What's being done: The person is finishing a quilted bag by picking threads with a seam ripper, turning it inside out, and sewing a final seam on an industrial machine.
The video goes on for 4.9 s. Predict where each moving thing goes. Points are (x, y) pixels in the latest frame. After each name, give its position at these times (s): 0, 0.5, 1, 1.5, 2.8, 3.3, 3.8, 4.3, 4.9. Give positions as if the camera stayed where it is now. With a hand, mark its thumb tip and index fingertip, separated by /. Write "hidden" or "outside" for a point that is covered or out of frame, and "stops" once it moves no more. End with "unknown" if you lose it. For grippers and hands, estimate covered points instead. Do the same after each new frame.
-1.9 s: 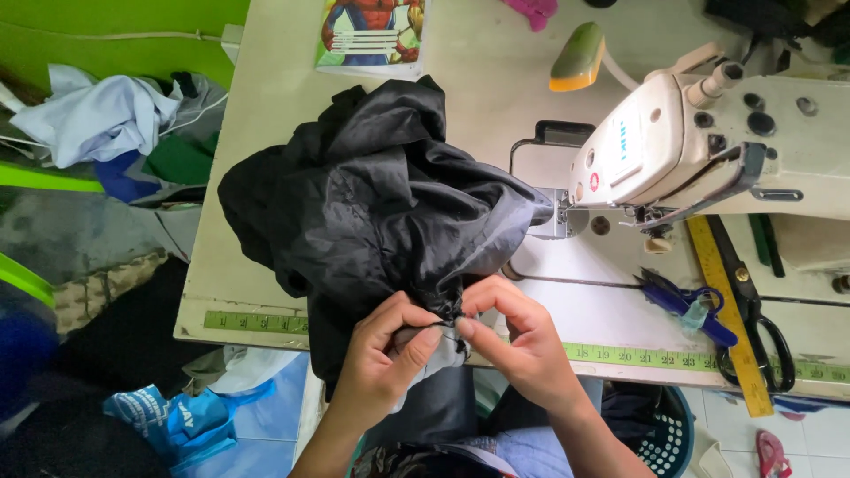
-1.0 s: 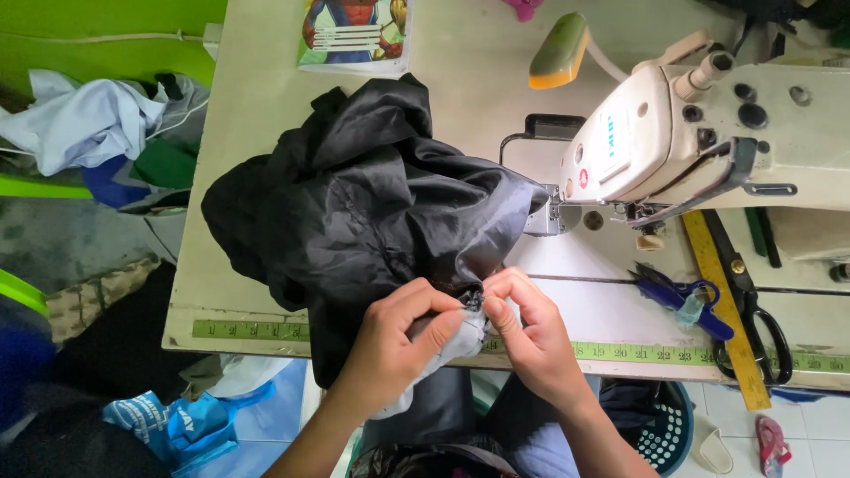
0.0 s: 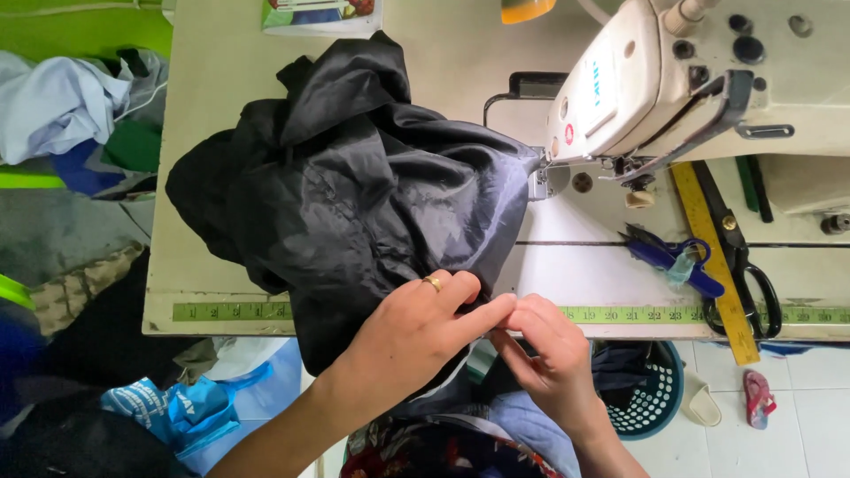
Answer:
black satin fabric bag: (352, 199) (352, 189) (354, 186) (354, 187) (322, 163) (355, 164) (347, 193) (349, 175) (358, 158)
blue thread snips: (676, 263) (676, 263) (676, 263) (676, 263) (676, 263) (629, 263) (655, 238) stops
yellow ruler: (715, 263) (715, 263) (715, 263) (715, 263) (715, 263) (715, 263) (715, 263) (715, 263) (793, 217)
left hand: (469, 309)/(507, 298) (461, 301)/(460, 315) (469, 320)/(467, 323) (470, 301)/(473, 301) (442, 275)/(444, 274) (464, 262)/(470, 262) (467, 270)/(466, 268) (466, 263)/(468, 261) (466, 252)/(467, 246)
right hand: (492, 327)/(502, 329) (490, 316)/(487, 310) (489, 307)/(490, 327) (493, 305)/(490, 321) (463, 266)/(461, 286) (616, 270)/(634, 260) (688, 234)/(717, 236) unknown

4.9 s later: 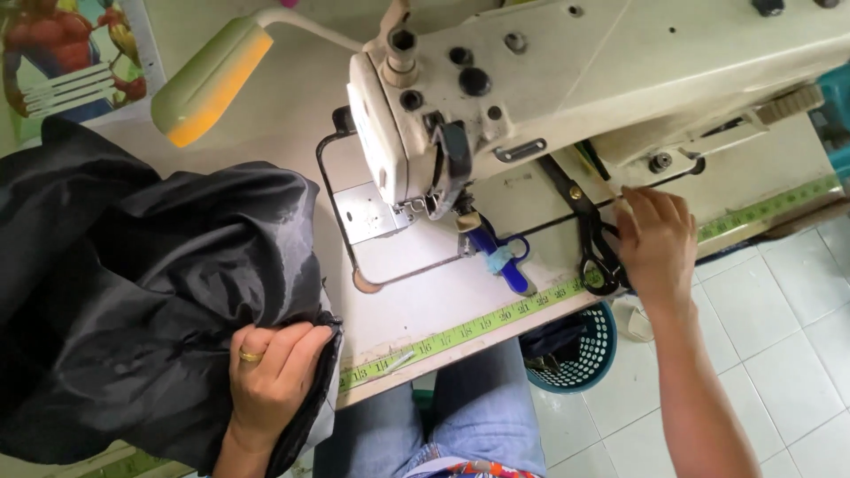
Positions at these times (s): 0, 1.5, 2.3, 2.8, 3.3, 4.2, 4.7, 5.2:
black satin fabric bag: (153, 292) (147, 227) (140, 243) (137, 254) stops
razor blade: hidden (410, 256) (351, 274) (350, 289) (344, 293) (350, 303) (340, 286) (346, 291)
yellow ruler: (614, 190) (597, 222) stops
left hand: (325, 337)/(326, 328) (330, 265)/(340, 264) (317, 295)/(328, 289) (303, 311)/(318, 305) (302, 316)/(317, 304) (305, 320)/(320, 312) stops
right hand: (620, 208)/(621, 198) (423, 273)/(414, 257) (351, 280)/(358, 286) (351, 298)/(357, 307) (345, 298)/(355, 309) (354, 313)/(367, 320) (345, 299)/(336, 305) (347, 303)/(342, 315)

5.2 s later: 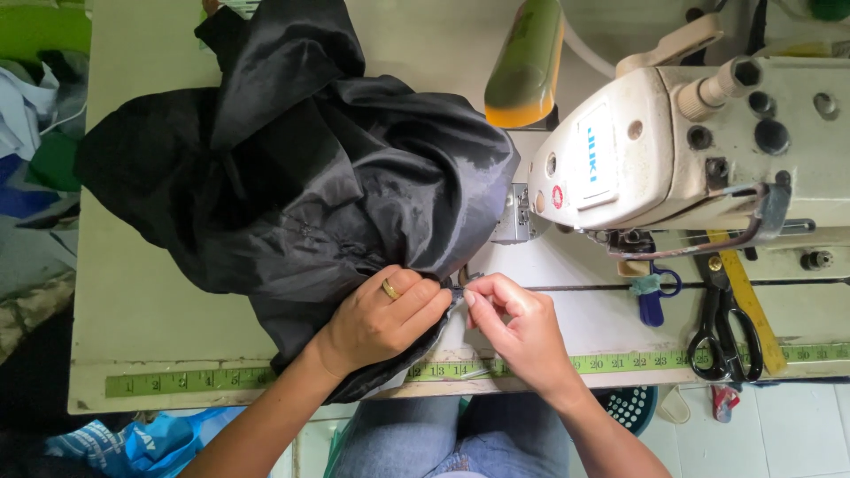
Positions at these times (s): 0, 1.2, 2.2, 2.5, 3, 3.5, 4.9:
black satin fabric bag: (305, 186) (311, 179) (315, 199) (307, 200) (286, 213) stops
razor blade: (471, 280) (469, 310) (497, 338) (480, 356) (411, 302) (416, 281) (446, 275)
left hand: (437, 300)/(443, 295) (438, 281)/(443, 278) (424, 337)/(420, 333) (384, 354)/(389, 368) (374, 357)/(376, 347) (359, 343)/(373, 326) (368, 350)/(372, 350)
right hand: (469, 293)/(460, 303) (480, 308)/(474, 293) (498, 345)/(501, 351) (485, 360)/(481, 359) (408, 312)/(415, 310) (416, 290)/(414, 293) (415, 326)/(416, 292)

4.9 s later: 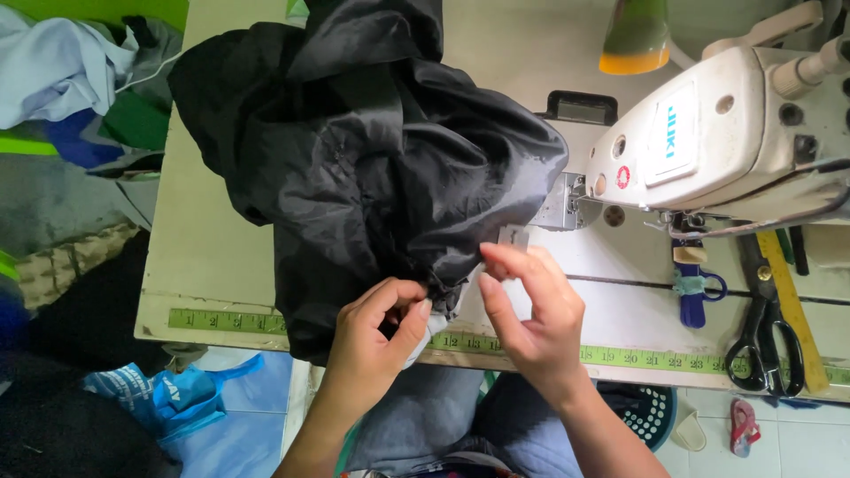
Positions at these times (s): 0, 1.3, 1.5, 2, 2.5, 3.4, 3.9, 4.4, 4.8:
razor blade: (513, 239) hidden hidden (498, 298) (475, 314) (463, 317) (463, 319) (463, 322) (471, 314)
left hand: (426, 306)/(428, 308) (405, 316)/(406, 315) (419, 316)/(402, 322) (414, 315)/(409, 325) (431, 313)/(421, 321) (444, 323)/(431, 323) (441, 325)/(429, 325) (438, 328)/(426, 326) (440, 332)/(433, 322)
right hand: (477, 285)/(482, 253) (426, 302)/(435, 313) (429, 303)/(438, 315) (477, 325)/(468, 297) (474, 330)/(478, 304) (468, 322)/(472, 333) (468, 328)/(469, 332) (475, 331)/(482, 342) (472, 344)/(457, 323)

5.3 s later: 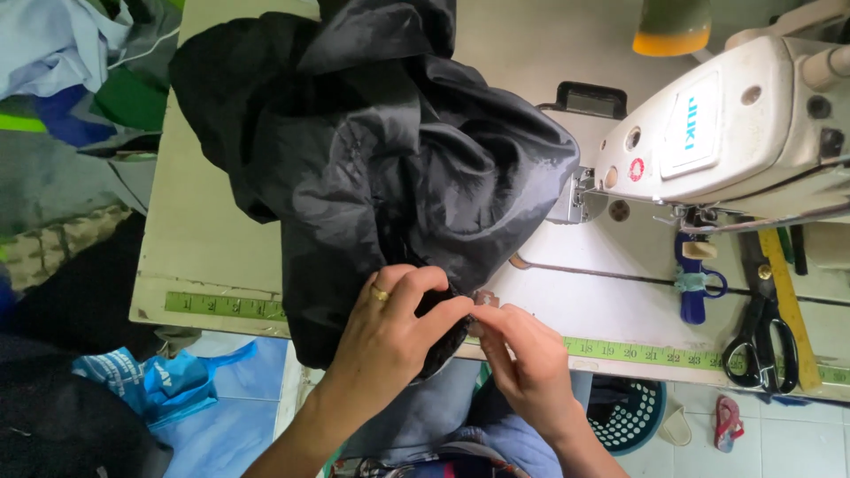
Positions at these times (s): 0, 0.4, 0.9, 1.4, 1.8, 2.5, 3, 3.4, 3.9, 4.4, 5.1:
black satin fabric bag: (372, 166) (371, 175) (368, 179) (370, 176) (370, 177) (370, 180) (374, 183) (376, 189) (369, 193) (374, 183) (386, 146)
razor blade: (486, 300) (492, 294) (490, 301) (516, 296) (528, 306) (487, 311) (484, 316) hidden hidden hidden (584, 255)
left hand: (448, 312)/(470, 303) (456, 302)/(454, 311) (448, 317)/(460, 323) (480, 302)/(480, 314) (479, 305)/(482, 312) (460, 325)/(469, 327) (457, 341)/(451, 328) (473, 336)/(447, 347) (448, 357)/(423, 365) (484, 313)/(478, 322) (545, 249)/(537, 254)
right hand: (481, 329)/(470, 317) (486, 324)/(477, 314) (493, 317)/(486, 328) (509, 310)/(504, 322) (526, 325)/(531, 285) (485, 337)/(477, 321) (487, 333)/(479, 336) (480, 345)/(470, 347) (455, 363)/(444, 364) (505, 316)/(495, 313) (588, 262)/(597, 231)

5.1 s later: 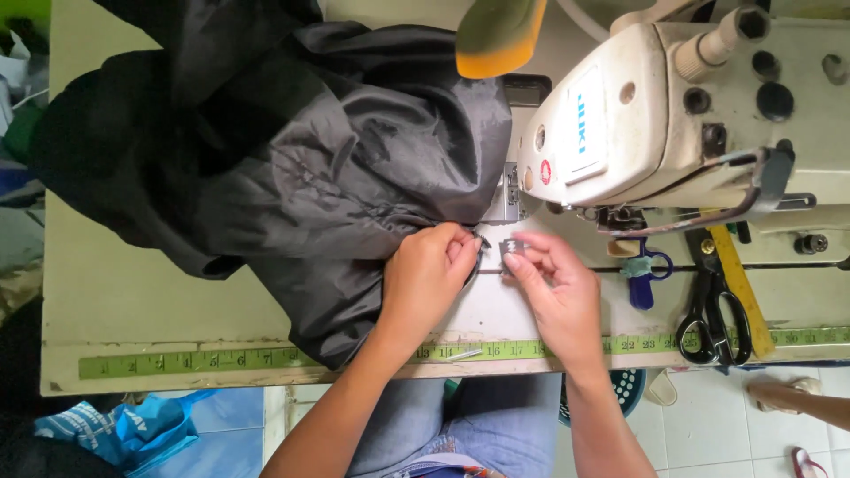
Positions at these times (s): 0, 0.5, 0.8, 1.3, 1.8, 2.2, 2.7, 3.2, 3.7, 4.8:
black satin fabric bag: (286, 159) (287, 159) (286, 169) (282, 172) (281, 169) (286, 173) (286, 174) (286, 176) (284, 174) (298, 180)
razor blade: (511, 250) (499, 288) (470, 284) (471, 282) (484, 283) (493, 283) (503, 284) (478, 289) (474, 286) hidden
left hand: (474, 247)/(468, 252) (424, 285)/(432, 292) (413, 296)/(428, 292) (435, 299)/(430, 307) (436, 290)/(436, 303) (447, 289)/(444, 298) (451, 280)/(445, 292) (459, 287)/(455, 296) (461, 288)/(455, 297) (442, 295)/(439, 304)
right hand: (516, 256)/(521, 223) (500, 311)/(478, 295) (465, 313)/(449, 290) (458, 306)/(455, 301) (468, 289)/(464, 300) (478, 289)/(473, 299) (496, 301)/(506, 267) (481, 305)/(485, 303) (473, 302)/(481, 302) (482, 295)/(477, 305)

